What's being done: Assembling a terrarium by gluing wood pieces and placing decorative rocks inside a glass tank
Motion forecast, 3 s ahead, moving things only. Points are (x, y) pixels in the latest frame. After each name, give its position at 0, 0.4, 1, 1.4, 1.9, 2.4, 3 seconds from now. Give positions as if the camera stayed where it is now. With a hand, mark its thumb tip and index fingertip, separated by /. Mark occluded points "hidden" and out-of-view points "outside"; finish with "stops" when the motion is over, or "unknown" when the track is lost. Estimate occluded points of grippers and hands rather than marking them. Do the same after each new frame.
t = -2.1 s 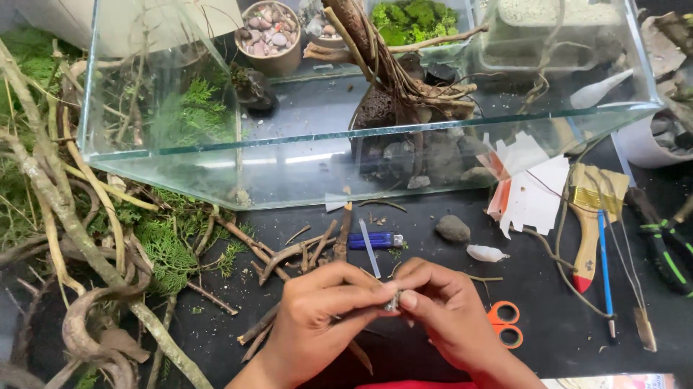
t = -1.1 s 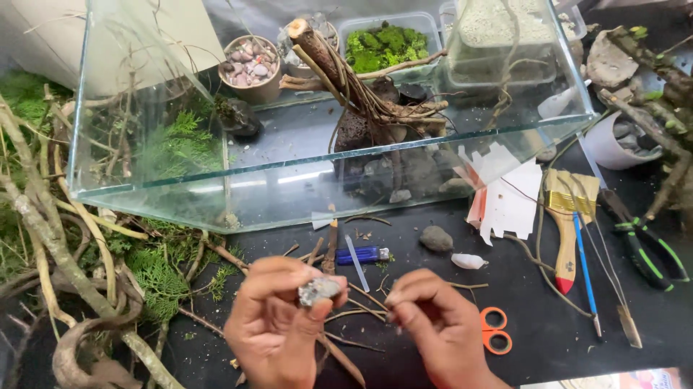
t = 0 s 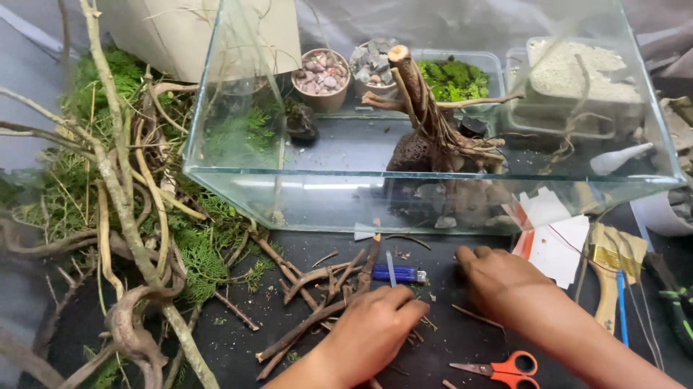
rounded grey rock: (461, 270) (547, 249) (503, 341) (392, 308) (387, 135) (403, 165) (408, 168)
left hand: (412, 322)/(421, 311) (408, 326)/(413, 323) (475, 382)/(471, 295) (387, 278)/(397, 224) (398, 148)/(383, 147) (397, 173)/(409, 162) (404, 183)/(418, 178)
right hand: (472, 291)/(468, 273) (568, 278)/(531, 208) (535, 370)/(539, 334) (523, 378)/(507, 337) (532, 369)/(511, 344) (499, 362)/(496, 343) (480, 373)/(478, 350)

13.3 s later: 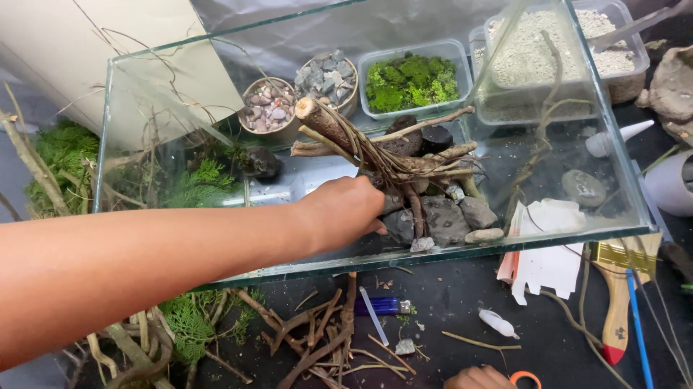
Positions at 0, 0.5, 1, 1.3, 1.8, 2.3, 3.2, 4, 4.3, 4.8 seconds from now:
thin translucent stick: (374, 317) (374, 317) (374, 317) (374, 317) (374, 317) (374, 317) (374, 317) (434, 365) outside (470, 301)
small white glue bottle: (497, 323) (497, 323) (497, 323) (497, 323) (497, 323) (497, 323) (497, 323) (497, 323) (497, 365) (494, 386)
left hand: (379, 227)/(359, 217) (375, 240)/(353, 224) (284, 210)/(273, 219) (278, 120)/(268, 94) (314, 136)/(316, 126) unknown

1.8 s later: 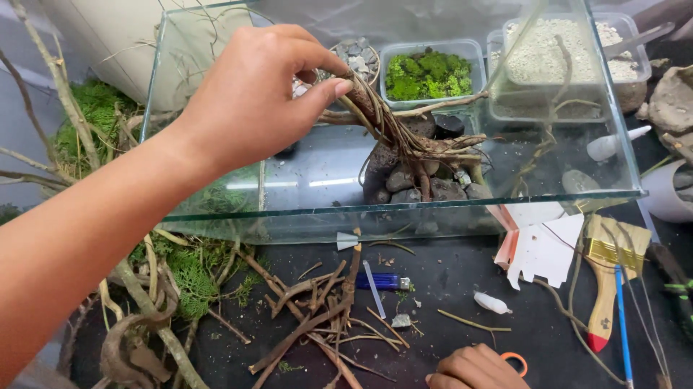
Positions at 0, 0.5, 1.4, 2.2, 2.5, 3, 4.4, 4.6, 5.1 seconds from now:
thin translucent stick: (374, 289) (374, 289) (374, 289) (427, 319) (378, 361) (465, 266) (295, 345) (319, 366) (337, 347)
small white glue bottle: (492, 304) (492, 304) (492, 304) (492, 304) (485, 329) (481, 345) (499, 326) (492, 309) (488, 319)
right hand: (430, 379)/(423, 379) (427, 383)/(438, 371) (371, 312)/(378, 306) (434, 345)/(431, 317) (388, 370)/(380, 358) (470, 291)/(463, 273) (507, 344)/(489, 305) (496, 321)/(496, 295) (514, 367)/(548, 366)

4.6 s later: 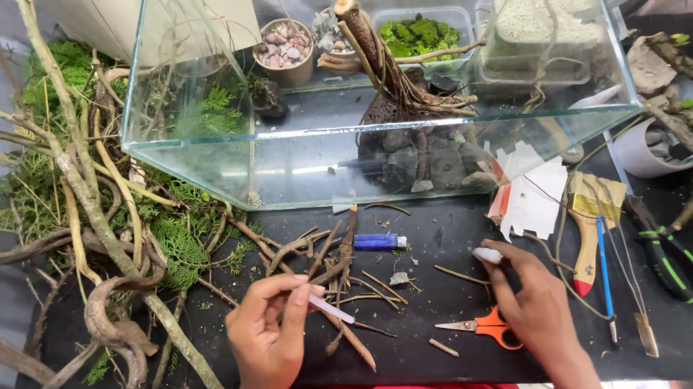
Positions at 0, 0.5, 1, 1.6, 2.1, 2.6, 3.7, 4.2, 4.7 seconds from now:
thin translucent stick: (326, 307) (345, 284) (379, 305) (314, 285) (266, 271) (352, 305) (375, 265) (389, 273) (389, 273)
bunch of curved brown twigs: (298, 243) (298, 243) (298, 243) (298, 243) (298, 243) (298, 243) (293, 248) (304, 256) (340, 264)
left hand: (305, 290)/(303, 281) (342, 290)/(342, 286) (384, 316)/(374, 312) (392, 350)/(379, 321) (237, 270)/(224, 264) (341, 312)/(328, 310) (273, 269)/(279, 253) (294, 284)/(297, 271) (314, 276)/(340, 263)
right hand: (491, 269)/(490, 245) (512, 305)/(544, 300) (397, 329)/(377, 294) (451, 320)/(437, 315) (435, 251)/(427, 231) (380, 313)/(372, 286) (390, 274)/(387, 261) (381, 274)/(376, 228) (356, 262)/(356, 197)

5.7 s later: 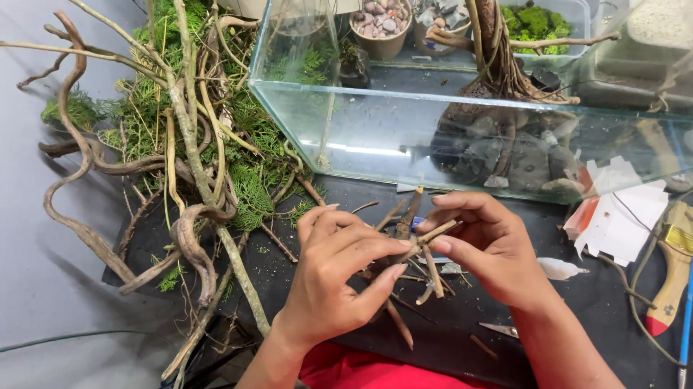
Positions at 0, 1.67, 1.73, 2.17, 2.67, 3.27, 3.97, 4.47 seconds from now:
bunch of curved brown twigs: (417, 246) (127, 214) (89, 152) outside (403, 19) (421, 24) (423, 19) (421, 17)
left hand: (403, 263)/(408, 249) (126, 155)/(101, 130) (127, 123)/(106, 103) outside (383, 26)/(404, 25) (405, 16)/(417, 14) (406, 27)/(416, 22) (413, 30)/(423, 16)
right hand: (437, 243)/(436, 204) (571, 294)/(569, 279) (579, 299)/(580, 281) outside/(681, 225) outside (548, 3)/(533, 0) (547, 7)/(526, 7) (545, 10)/(525, 9)

